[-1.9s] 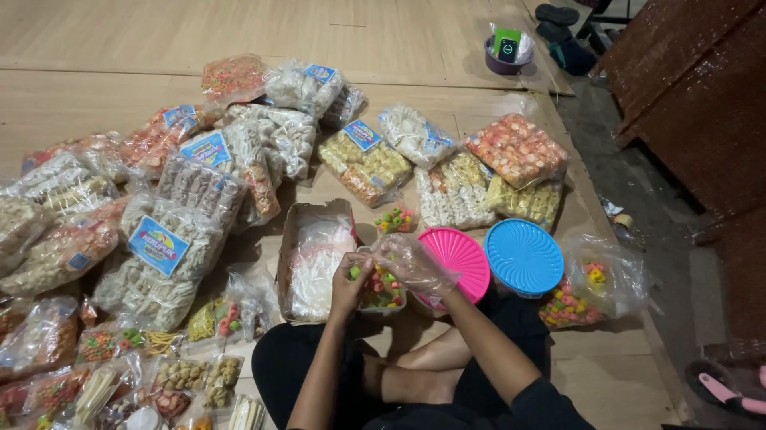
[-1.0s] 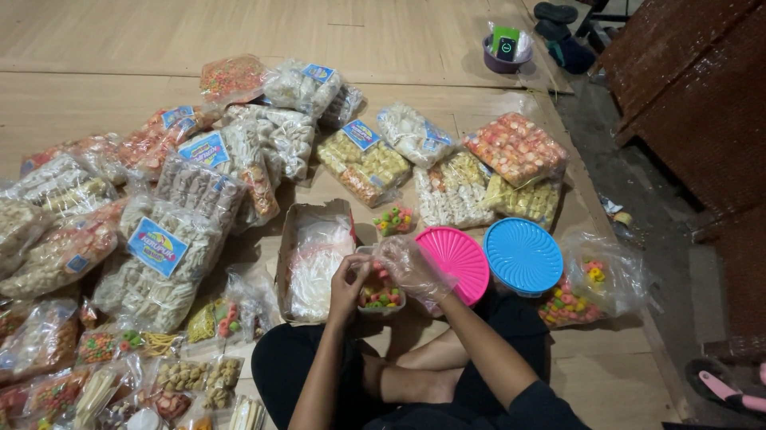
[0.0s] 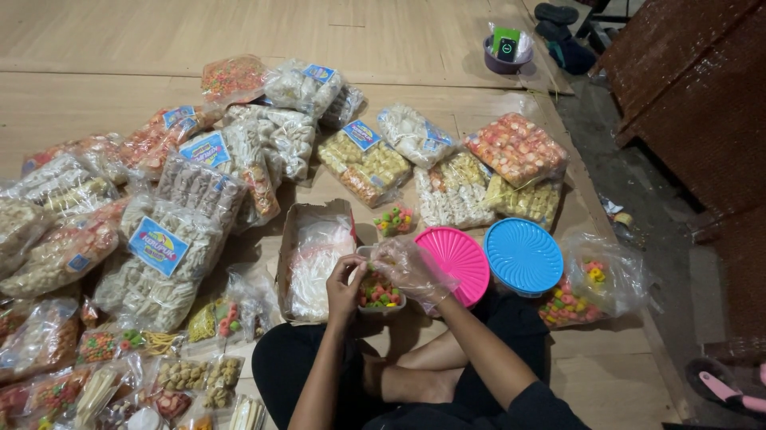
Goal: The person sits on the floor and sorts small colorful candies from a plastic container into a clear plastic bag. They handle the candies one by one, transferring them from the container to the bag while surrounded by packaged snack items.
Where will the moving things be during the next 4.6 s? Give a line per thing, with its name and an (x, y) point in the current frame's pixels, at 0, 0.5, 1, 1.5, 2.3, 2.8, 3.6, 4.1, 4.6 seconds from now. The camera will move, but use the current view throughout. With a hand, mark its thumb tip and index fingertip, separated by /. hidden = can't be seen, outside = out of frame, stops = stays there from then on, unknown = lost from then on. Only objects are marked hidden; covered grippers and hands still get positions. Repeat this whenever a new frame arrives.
small clear bag of colorful candies: (372, 278) (373, 280) (374, 278) (377, 276) (393, 258) (407, 202) (399, 192) stops
left hand: (367, 263)/(365, 263) (370, 267)/(368, 269) (361, 263)/(360, 265) (363, 265)/(362, 266) (365, 273)/(356, 258) (362, 285)/(357, 266) (338, 281)/(335, 270) (324, 293)/(304, 277) (323, 288)/(314, 285)
right hand: (372, 268)/(375, 262) (378, 267)/(377, 271) (373, 273)/(381, 267) (386, 271)/(390, 265) (412, 254)/(414, 253) (438, 247)/(431, 232) (380, 285)/(375, 280) stops

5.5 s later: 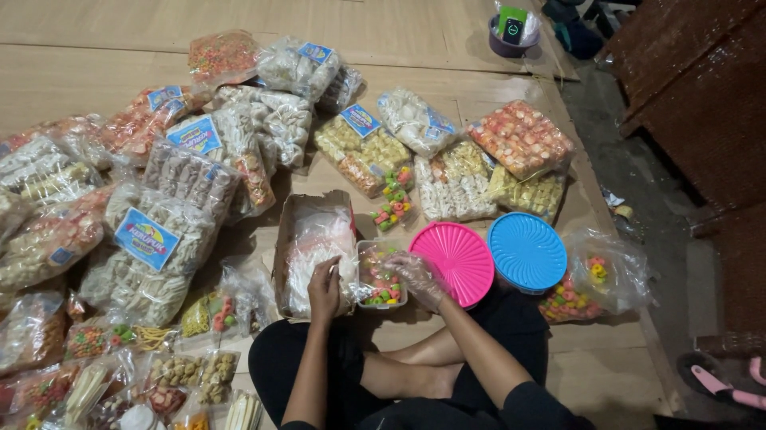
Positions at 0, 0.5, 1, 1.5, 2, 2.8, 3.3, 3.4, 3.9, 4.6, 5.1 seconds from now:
small clear plastic candy bag: (363, 270) (376, 262) (375, 266) (344, 266) (351, 275) (354, 274) (355, 271) (355, 271) (354, 261) (383, 252) (385, 247)
left hand: (336, 271)/(338, 256) (394, 297)/(369, 245) (388, 293)/(375, 254) (362, 274)/(335, 248) (370, 283)/(346, 255) (373, 281)/(350, 253) (372, 282)/(350, 252) (371, 282)/(350, 253) (371, 280)/(349, 242) (401, 270)/(376, 239) (404, 266)/(380, 235)
right hand: (388, 264)/(386, 258) (388, 268)/(387, 262) (382, 267)/(383, 261) (371, 259)/(374, 252) (376, 291)/(374, 280) (367, 286)/(372, 282) (369, 281)/(375, 281) (373, 276)/(377, 280) (380, 260)/(380, 252) (381, 237)/(386, 225) (383, 249)/(383, 231)

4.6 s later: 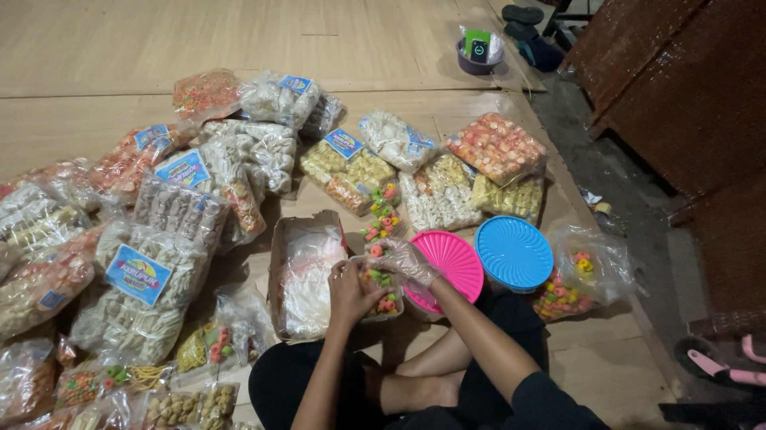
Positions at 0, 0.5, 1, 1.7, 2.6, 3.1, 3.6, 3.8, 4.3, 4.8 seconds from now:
small clear plastic candy bag: (369, 275) (370, 270) (370, 277) (336, 307) (336, 307) (337, 308) (339, 298) (361, 292) (373, 283) (342, 274)
left hand: (388, 291)/(361, 262) (390, 287)/(365, 258) (386, 291)/(361, 261) (352, 317)/(329, 290) (353, 316)/(330, 289) (352, 317)/(330, 289) (351, 314)/(333, 282) (377, 308)/(360, 275) (396, 294)/(369, 263) (366, 282)/(337, 254)
right hand: (366, 260)/(370, 248) (368, 271)/(366, 254) (371, 260)/(366, 252) (367, 317)/(366, 308) (363, 313)/(365, 306) (362, 309)/(362, 301) (368, 310)/(354, 296) (376, 295)/(366, 277) (385, 277)/(372, 268) (376, 256)/(366, 248)

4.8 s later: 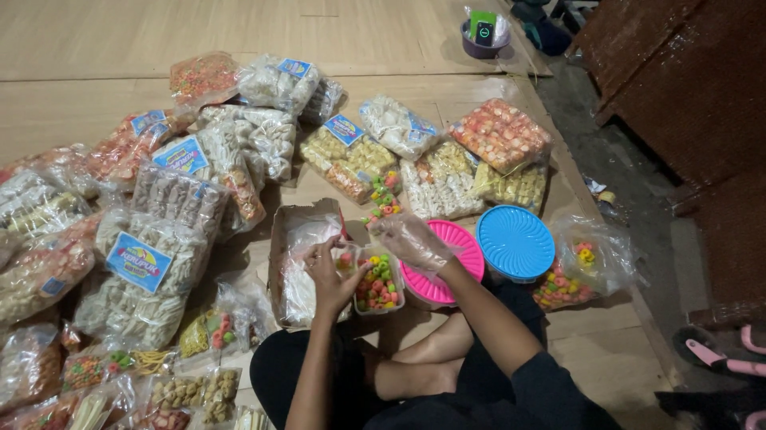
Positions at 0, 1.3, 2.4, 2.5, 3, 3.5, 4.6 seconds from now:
small clear plastic candy bag: (346, 259) (352, 287) (350, 283) (358, 282) (376, 274) (356, 264) (349, 296)
left hand: (370, 267)/(341, 239) (370, 293)/(347, 268) (364, 297)/(345, 266) (370, 297)/(355, 268) (400, 283)/(372, 253) (380, 270)/(351, 251) (367, 301)/(347, 280)
right hand: (380, 242)/(370, 234) (370, 270)/(372, 274) (373, 286)/(368, 276) (376, 284)/(373, 273) (372, 265)/(373, 260) (365, 252)/(368, 247) (369, 296)/(368, 290)

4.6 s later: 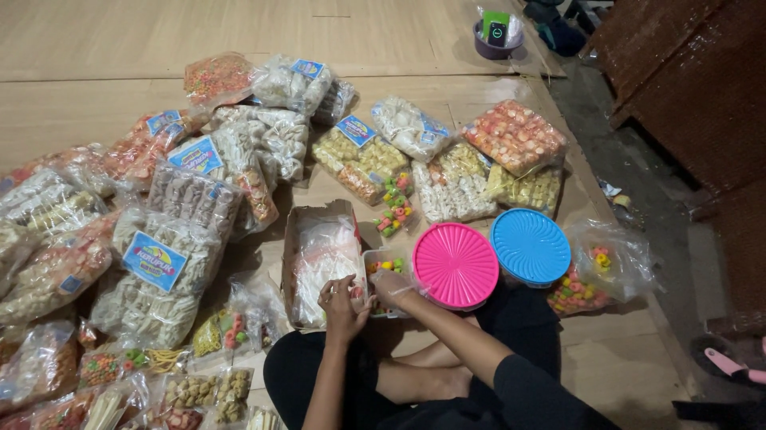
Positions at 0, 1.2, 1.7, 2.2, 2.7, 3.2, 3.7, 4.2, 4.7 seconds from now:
small clear plastic candy bag: (357, 293) (355, 294) (356, 294) (359, 287) (390, 258) (390, 261) (350, 274) (358, 291) (358, 292)
left hand: (374, 299)/(354, 277) (374, 301)/(354, 278) (375, 300)/(354, 278) (375, 298)/(357, 270) (412, 272)/(385, 244) (411, 272)/(383, 243) (369, 283)/(345, 255) (374, 295)/(356, 271) (374, 296)/(355, 273)
right hand: (376, 293)/(375, 288) (377, 297)/(375, 287) (372, 301)/(378, 292) (385, 294)/(389, 285) (401, 226)/(394, 218) (392, 261)/(387, 257) (391, 274)/(389, 265) (382, 279)/(377, 270) (380, 285)/(381, 286)

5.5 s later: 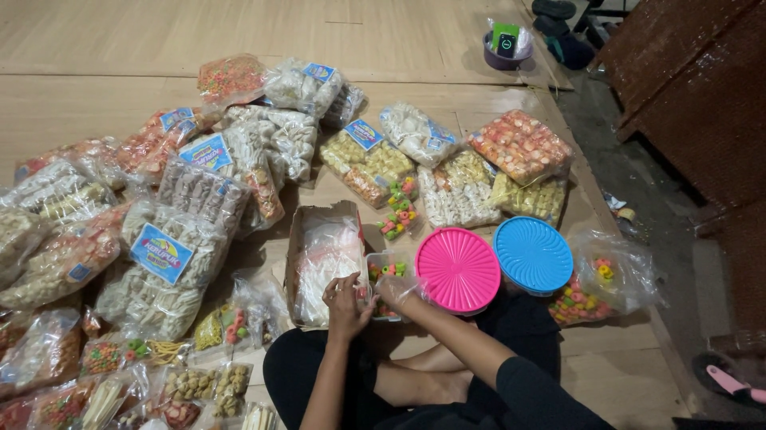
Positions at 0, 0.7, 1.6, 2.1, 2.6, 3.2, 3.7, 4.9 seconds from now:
small clear plastic candy bag: (363, 293) (362, 294) (366, 287) (395, 267) (392, 264) (354, 264) (362, 284) (371, 279)
left hand: (378, 298)/(360, 274) (377, 298)/(359, 275) (379, 297)/(361, 270) (409, 280)/(386, 251) (411, 275)/(383, 246) (380, 268)/(347, 246) (371, 293)/(356, 266) (378, 294)/(368, 260)
right hand: (380, 291)/(382, 292) (380, 297)/(384, 296) (388, 284)/(391, 282) (396, 267)/(395, 261) (389, 263)/(387, 254) (387, 251)/(390, 248) (385, 292)/(385, 294) (389, 286)/(395, 285)

